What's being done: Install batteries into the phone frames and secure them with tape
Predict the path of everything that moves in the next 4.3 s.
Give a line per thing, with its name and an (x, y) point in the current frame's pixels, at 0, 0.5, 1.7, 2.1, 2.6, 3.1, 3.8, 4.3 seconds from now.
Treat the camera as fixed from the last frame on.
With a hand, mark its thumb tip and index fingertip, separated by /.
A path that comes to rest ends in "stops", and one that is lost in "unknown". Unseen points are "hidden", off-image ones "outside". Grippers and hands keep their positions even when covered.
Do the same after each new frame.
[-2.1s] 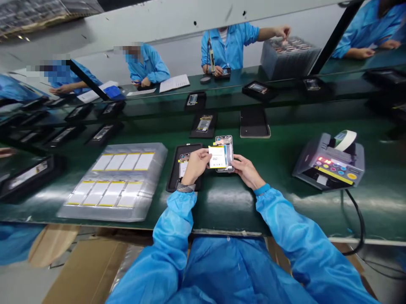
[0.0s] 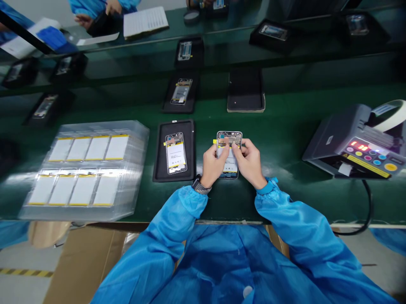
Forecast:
open phone frame: (228, 155) (228, 155) (228, 155) (229, 155) (235, 153) (221, 150) (226, 150) (229, 149)
small piece of white tape: (345, 169) (345, 169) (345, 169) (345, 169) (345, 169) (345, 169) (318, 185) (321, 186)
left hand: (230, 146)/(227, 150) (229, 147)/(227, 151) (228, 149)/(226, 151) (230, 148)/(228, 151) (235, 153)/(234, 146) (218, 139)/(222, 141) (229, 150)/(226, 144) (231, 152)/(227, 144)
right hand: (232, 145)/(233, 145) (231, 146)/(233, 146) (232, 149)/(233, 148) (233, 148)/(235, 148) (238, 142)/(239, 144) (349, 176)/(344, 183) (344, 173)/(345, 177) (338, 176)/(340, 176)

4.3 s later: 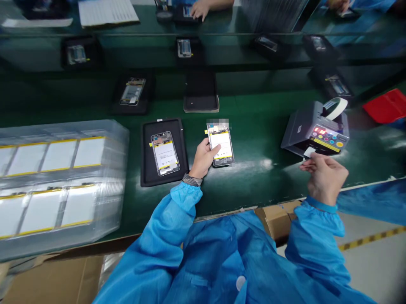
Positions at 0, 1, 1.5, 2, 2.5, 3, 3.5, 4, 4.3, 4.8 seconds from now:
open phone frame: (221, 144) (221, 143) (221, 144) (221, 144) (218, 142) (220, 140) (231, 138) (181, 85) (165, 90) (165, 90)
white battery with yellow edges: (221, 144) (221, 145) (221, 145) (221, 146) (218, 143) (219, 141) (229, 139) (181, 88) (165, 92) (165, 92)
small piece of white tape: (298, 165) (229, 157) (227, 157) (225, 158) (221, 154) hidden hidden hidden hidden hidden
left hand: (225, 145)/(218, 139) (225, 145)/(217, 139) (225, 145)/(217, 140) (225, 145)/(218, 139) (221, 142)/(214, 136) (221, 142)/(212, 136) (227, 141)/(217, 134) (178, 83)/(174, 82) (166, 90)/(161, 87) (63, 138)/(43, 143)
right hand: (308, 156)/(310, 156) (227, 156)/(231, 160) (227, 156)/(230, 160) (222, 159)/(229, 156) (218, 153)/(222, 152) (217, 153)/(218, 151) (220, 148)/(219, 150) (221, 145)/(221, 150) (221, 146)/(221, 150) (221, 150)/(221, 154)

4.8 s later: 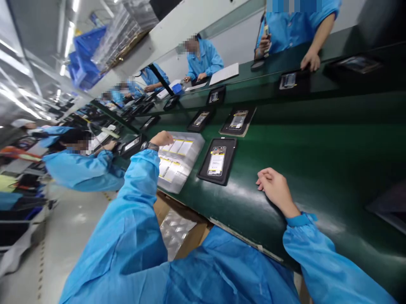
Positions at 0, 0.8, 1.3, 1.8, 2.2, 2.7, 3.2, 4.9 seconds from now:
white battery with yellow edges: (151, 162) (152, 165) (236, 152) (260, 165) (257, 165) (261, 165) (264, 166) (253, 162)
left hand: (180, 139)/(174, 139) (160, 162)/(159, 163) (237, 148)/(237, 147) (263, 167)/(267, 158) (262, 168)/(266, 160) (261, 169)/(264, 160) (258, 166)/(261, 158) (256, 164)/(264, 159)
right hand: (258, 173)/(260, 178) (258, 175)/(259, 179) (262, 173)/(263, 177) (276, 170)/(276, 172) (277, 170)/(277, 172) (275, 173)/(274, 172) (276, 172)/(276, 170) outside

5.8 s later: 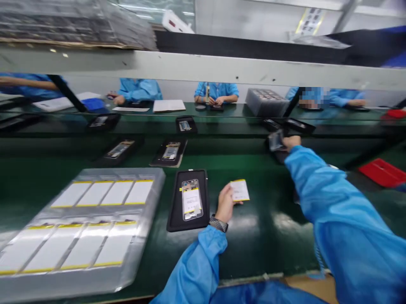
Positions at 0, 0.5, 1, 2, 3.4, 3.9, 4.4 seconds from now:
open phone frame: (261, 168) (237, 184) (240, 190) (243, 188) (248, 197) stops
white battery with yellow edges: (239, 191) (231, 185) (234, 190) (238, 191) (244, 202) stops
left hand: (237, 187)/(236, 185) (226, 184)/(224, 179) (232, 187)/(228, 183) (237, 187)/(229, 184) (245, 192)/(239, 196) stops

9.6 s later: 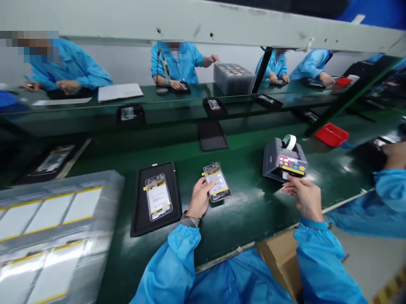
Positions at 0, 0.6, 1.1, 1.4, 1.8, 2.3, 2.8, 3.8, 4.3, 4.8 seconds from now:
open phone frame: (216, 182) (215, 178) (216, 179) (214, 176) (214, 176) (214, 176) (214, 177) (207, 174) stops
white battery with yellow edges: (217, 183) (215, 179) (217, 180) (215, 178) (214, 178) (214, 177) (214, 178) (208, 175) stops
small piece of white tape: (285, 176) (287, 180) (233, 187) (226, 183) (222, 187) (222, 187) (221, 188) hidden hidden hidden
left hand: (217, 180)/(212, 177) (216, 179)/(211, 172) (222, 182)/(214, 174) (220, 181)/(212, 172) (220, 181)/(213, 173) (220, 181)/(212, 173) (220, 181)/(212, 173) (213, 178)/(206, 170) stops
right hand: (285, 175)/(288, 180) (285, 181)/(288, 183) (233, 185)/(236, 188) (227, 182)/(230, 186) (222, 186)/(225, 189) (222, 186)/(225, 190) (220, 188)/(226, 189) (210, 187)/(211, 186) (211, 181)/(212, 188) (211, 189)/(212, 186)

